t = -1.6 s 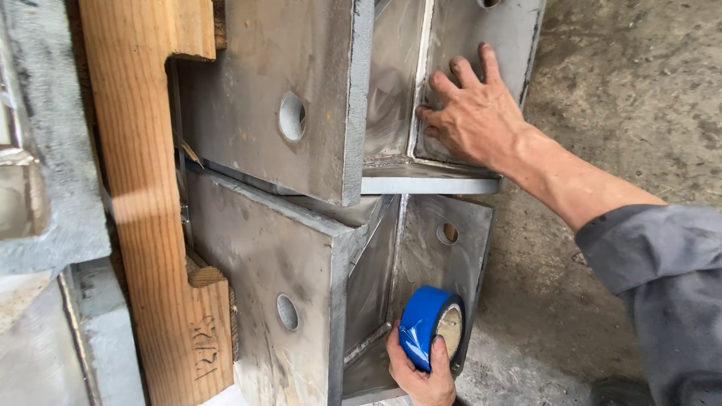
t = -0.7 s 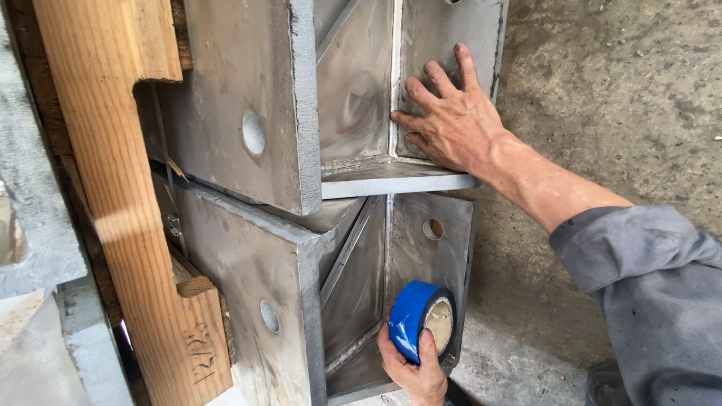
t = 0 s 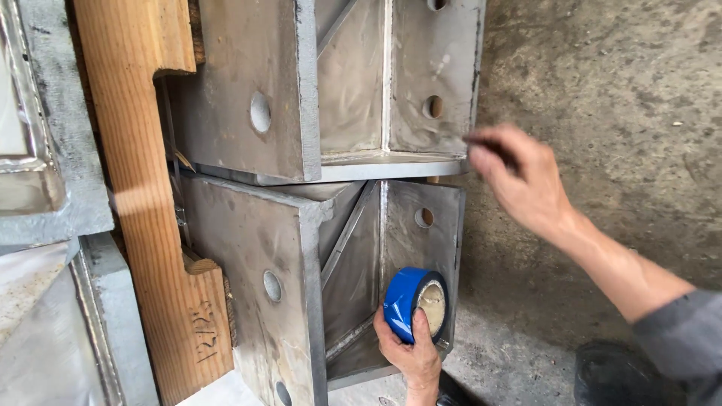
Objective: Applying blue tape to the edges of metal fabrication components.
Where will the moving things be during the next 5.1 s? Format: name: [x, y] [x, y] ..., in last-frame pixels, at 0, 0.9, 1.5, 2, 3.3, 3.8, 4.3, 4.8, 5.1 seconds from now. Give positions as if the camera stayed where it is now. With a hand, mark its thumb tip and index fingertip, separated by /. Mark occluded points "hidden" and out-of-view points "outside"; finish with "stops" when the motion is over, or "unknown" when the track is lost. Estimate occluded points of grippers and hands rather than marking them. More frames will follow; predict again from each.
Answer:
roll of blue tape: [415, 304] [498, 311] [505, 326] [511, 328] [513, 316] [515, 306] [520, 331] [520, 328] [515, 337]
left hand: [420, 311]/[387, 300] [511, 358]/[468, 319] [437, 281]/[395, 266] [437, 280]/[401, 261] [467, 346]/[454, 294] [511, 353]/[488, 317] [513, 359]/[493, 329] [511, 355]/[492, 324] [511, 359]/[486, 322]
right hand: [474, 158]/[469, 144] [520, 303]/[495, 260] [512, 315]/[509, 279] [520, 318]/[515, 285] [523, 302]/[526, 275] [523, 294]/[524, 277] [522, 314]/[509, 272] [520, 307]/[516, 275] [519, 313]/[506, 279]

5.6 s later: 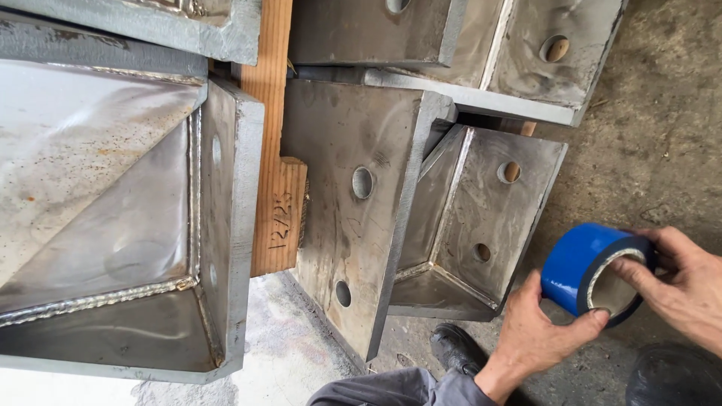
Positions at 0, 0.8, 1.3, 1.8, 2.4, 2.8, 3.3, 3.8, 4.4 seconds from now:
roll of blue tape: [598, 275] [591, 273] [584, 291] [584, 270] [601, 265] [574, 263] [579, 258] [576, 257] [594, 273]
left hand: [601, 323]/[570, 287] [596, 304]/[561, 266] [588, 308]/[568, 271] [575, 292]/[535, 255] [610, 309]/[572, 255] [582, 293]/[549, 247] [588, 295]/[557, 251] [582, 290]/[545, 242] [588, 306]/[566, 253]
right hand: [620, 264]/[631, 242] [620, 273]/[631, 248] [603, 281]/[599, 238] [612, 268]/[618, 238] [633, 256]/[629, 226] [603, 259]/[601, 244] [614, 253]/[608, 240] [650, 238]/[621, 237] [646, 249]/[629, 237]

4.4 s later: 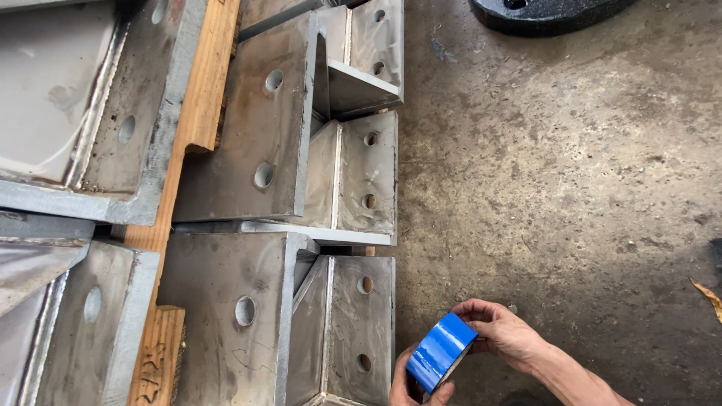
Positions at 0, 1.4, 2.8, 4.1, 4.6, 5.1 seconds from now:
roll of blue tape: [442, 353] [436, 344] [458, 370] [453, 358] stops
left hand: [447, 383]/[422, 343] [442, 371]/[414, 340] [471, 378]/[456, 357] unknown
right hand: [461, 322]/[451, 317] [458, 316]/[456, 326] [450, 365]/[444, 352] [453, 348]/[447, 335] [452, 360]/[455, 345] [454, 361]/[447, 344]

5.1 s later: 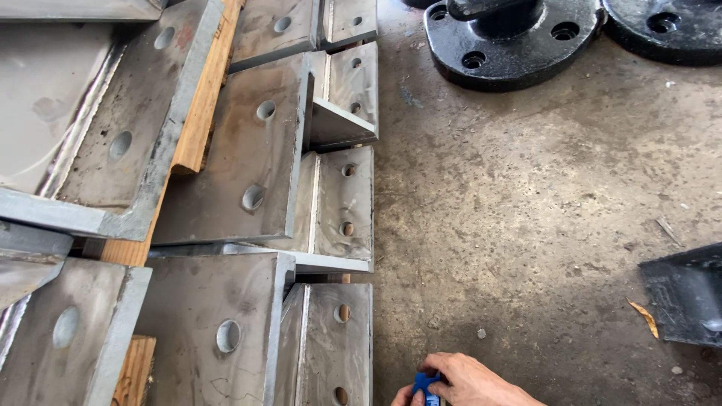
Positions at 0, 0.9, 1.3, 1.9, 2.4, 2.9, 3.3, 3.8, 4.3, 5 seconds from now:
right hand: [430, 388]/[423, 371] [431, 394]/[435, 390] [433, 399]/[430, 391] [437, 391]/[440, 382] [439, 395]/[440, 385] [437, 388]/[441, 379] [438, 373]/[441, 363] [432, 376]/[430, 359] [437, 371]/[444, 367] [437, 377]/[442, 370]

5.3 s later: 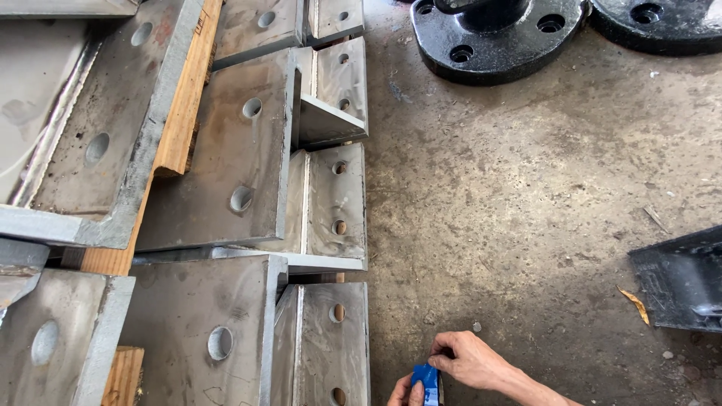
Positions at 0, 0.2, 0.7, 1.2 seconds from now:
right hand: [432, 362]/[437, 360] [434, 357]/[438, 356] [434, 350]/[437, 348] [428, 363]/[425, 349]

